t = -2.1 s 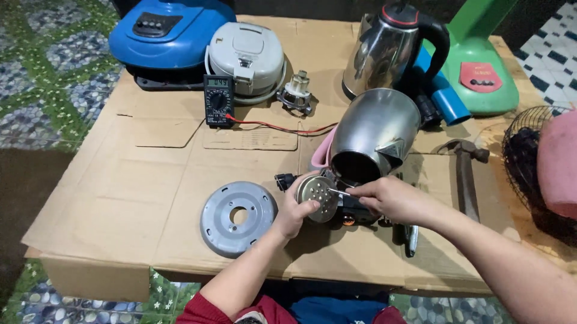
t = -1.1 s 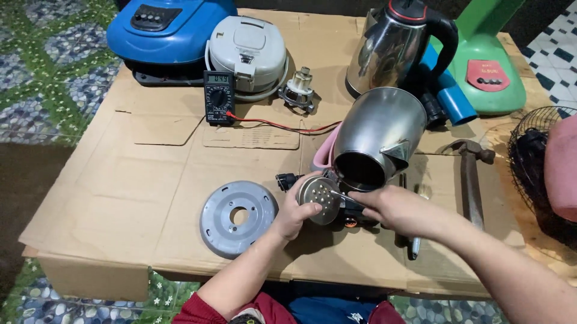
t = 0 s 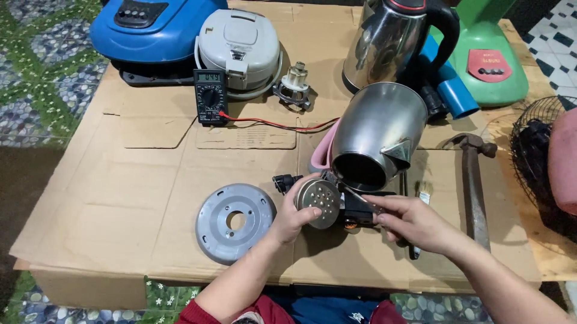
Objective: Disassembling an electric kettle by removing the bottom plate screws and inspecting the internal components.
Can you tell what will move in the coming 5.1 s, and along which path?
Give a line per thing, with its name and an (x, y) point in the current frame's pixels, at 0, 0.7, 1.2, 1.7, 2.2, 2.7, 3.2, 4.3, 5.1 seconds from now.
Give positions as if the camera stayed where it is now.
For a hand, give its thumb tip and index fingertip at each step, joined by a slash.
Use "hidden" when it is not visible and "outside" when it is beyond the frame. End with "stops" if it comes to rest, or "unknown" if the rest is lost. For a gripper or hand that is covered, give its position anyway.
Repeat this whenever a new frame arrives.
steel kettle with pink handle: (377, 135) (376, 135) (375, 133) (374, 135) (375, 134) (378, 135) (378, 124) stops
perforated round metal lid plate: (318, 203) (317, 203) (317, 204) (316, 203) (316, 203) (320, 199) (311, 181) (311, 165) (316, 181)
clear-handled tester screwdriver: (370, 205) (351, 200) (342, 192) (349, 193) (347, 194) (428, 242) (435, 206) (274, 246) (358, 191)
left hand: (319, 211)/(318, 173) (321, 210)/(318, 173) (319, 211)/(317, 174) (319, 210)/(317, 173) (320, 210)/(316, 173) (319, 207)/(321, 175) (309, 187)/(316, 157) (309, 167)/(310, 140) (318, 192)/(320, 152)
right hand: (380, 217)/(363, 197) (369, 207)/(352, 197) (364, 195)/(355, 198) (365, 194)/(365, 189) (366, 192)/(363, 195) (443, 260)/(430, 220) (447, 227)/(448, 214) (287, 252)/(278, 249) (358, 188)/(368, 184)

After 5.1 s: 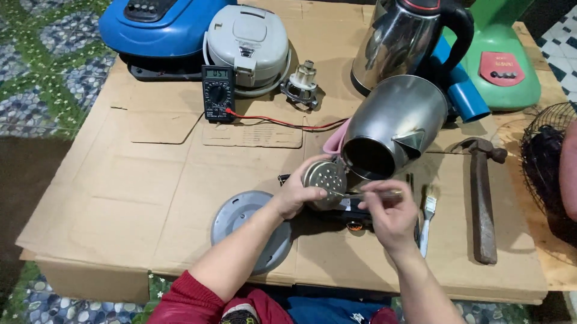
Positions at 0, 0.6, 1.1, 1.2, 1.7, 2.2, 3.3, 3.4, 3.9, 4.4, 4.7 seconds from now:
steel kettle with pink handle: (392, 126) (397, 127) (396, 127) (396, 127) (400, 124) (420, 132) (385, 105) (384, 107) (379, 103) (383, 105) (383, 106)
perforated round metal lid plate: (325, 184) (325, 186) (324, 184) (326, 184) (332, 181) (340, 171) (334, 165) (333, 168) stops
clear-handled tester screwdriver: (368, 195) (386, 191) (386, 192) (386, 191) (391, 190) (422, 188) (493, 117) (481, 103) (480, 134) (479, 165) (478, 184)
left hand: (327, 195)/(329, 154) (326, 194)/(330, 156) (326, 193)/(329, 156) (328, 193)/(330, 157) (336, 184)/(329, 154) (342, 174)/(341, 145) (337, 171)/(327, 142) (336, 173)/(326, 143) (334, 175)/(328, 148) (339, 180)/(334, 147) (341, 183)/(337, 146)
right hand: (368, 192)/(379, 188) (391, 189)/(400, 189) (381, 189)/(390, 189) (382, 187)/(391, 188) (391, 185)/(397, 186) (430, 185)/(435, 187) (500, 110)/(502, 112) (487, 86)/(465, 106) (407, 78)/(402, 90) (474, 59)/(464, 70) (520, 182)/(471, 175)

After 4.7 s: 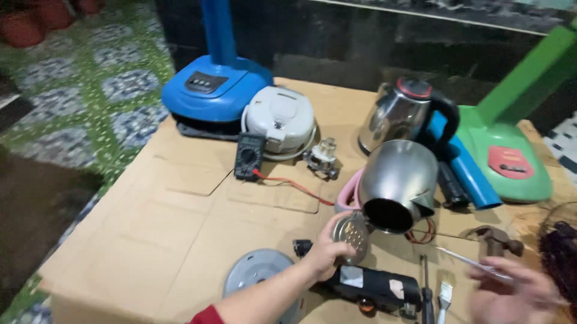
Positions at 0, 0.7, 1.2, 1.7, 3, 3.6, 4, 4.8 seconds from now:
steel kettle with pink handle: (396, 184) (397, 180) (397, 181) (402, 185) (408, 185) (401, 188) stops
clear-handled tester screwdriver: (491, 271) (409, 268) (404, 258) (408, 256) (379, 231) (439, 246) (415, 249) (408, 244)
right hand: (533, 275)/(484, 261) (394, 258)/(406, 260) (390, 249)/(401, 249) (387, 252)/(385, 251) (360, 233)/(371, 236) (448, 229)/(426, 235) (425, 237)/(414, 241) (392, 244)/(401, 230)

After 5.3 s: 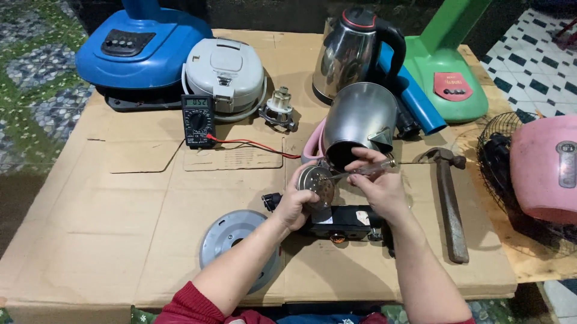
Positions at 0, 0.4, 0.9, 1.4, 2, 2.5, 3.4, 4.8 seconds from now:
steel kettle with pink handle: (358, 126) (358, 127) (358, 125) (357, 126) (356, 126) (353, 126) (363, 125) (353, 115)
perforated round metal lid plate: (316, 186) (316, 187) (315, 183) (318, 183) (319, 183) (326, 178) (425, 226) (425, 227)
clear-handled tester screwdriver: (362, 171) (388, 176) (335, 172) hidden hidden hidden hidden (348, 178)
left hand: (316, 200)/(313, 161) (316, 198)/(313, 161) (316, 198)/(312, 160) (309, 173)/(311, 157) (296, 167)/(310, 158) (296, 166)/(310, 158) (300, 165)/(323, 173) (297, 175)/(314, 169)
right hand: (350, 176)/(354, 150) (370, 170)/(371, 167) (329, 178)/(330, 177) (309, 209)/(328, 153) (308, 215)/(321, 161) (317, 207)/(335, 151) (412, 254)/(438, 210) (335, 174)/(345, 173)

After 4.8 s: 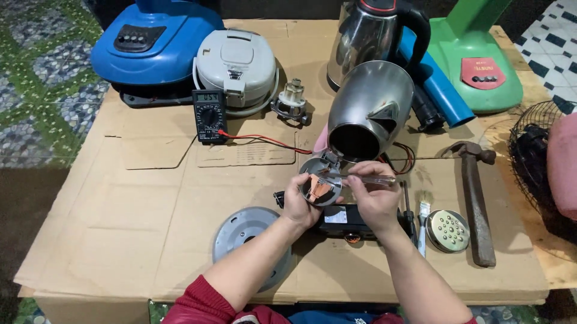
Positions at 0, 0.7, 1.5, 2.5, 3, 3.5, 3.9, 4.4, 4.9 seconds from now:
steel kettle with pink handle: (369, 111) (348, 99) (378, 125) (382, 125) (406, 152) (407, 146) (405, 153) (401, 151) (400, 150)
clear-handled tester screwdriver: (362, 179) (361, 195) (383, 182) (340, 164) (329, 158) (331, 150) (364, 194) (359, 207) (364, 200)
left hand: (309, 174)/(327, 168) (297, 169)/(314, 162) (298, 166)/(316, 172) (299, 164)/(298, 178) (307, 173)/(324, 159) (303, 165)/(317, 168) (306, 169)/(320, 173) (300, 167)/(319, 170) (302, 166)/(324, 169)
right hand: (349, 174)/(360, 173) (341, 191)/(354, 191) (364, 177)/(374, 176) (328, 165)/(332, 156) (323, 161)/(321, 149) (322, 151)/(323, 144) (353, 188)/(362, 191) (350, 199)/(355, 204) (356, 194)/(362, 197)

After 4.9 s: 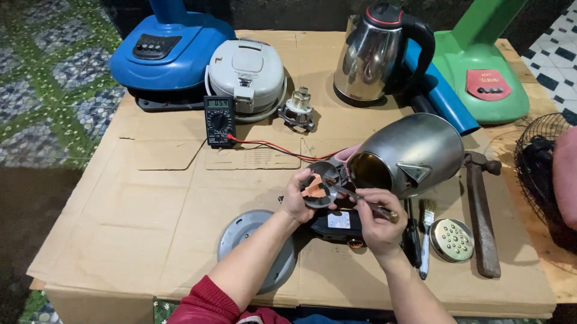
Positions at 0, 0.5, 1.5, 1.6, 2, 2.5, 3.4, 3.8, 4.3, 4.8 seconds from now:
steel kettle with pink handle: (404, 156) (404, 156) (406, 159) (406, 158) (410, 168) (410, 168) (409, 174) (409, 177) (408, 178) (405, 180)
clear-handled tester screwdriver: (368, 203) (365, 201) (351, 198) (359, 197) (398, 130) (354, 166) (354, 181) (361, 183) (374, 189) (370, 194)
left hand: (308, 169)/(329, 173) (311, 170)/(329, 175) (312, 164)/(312, 161) (312, 164)/(312, 161) (323, 177)/(312, 161) outside outside outside outside outside
right hand: (360, 197)/(366, 200) (358, 195)/(365, 198) (339, 193)/(342, 191) (344, 190)/(347, 189) (383, 125)/(385, 125) (363, 167)/(350, 159) (343, 179)/(339, 173) (347, 185)/(345, 180) (361, 190)/(360, 183) (355, 195)/(355, 189)

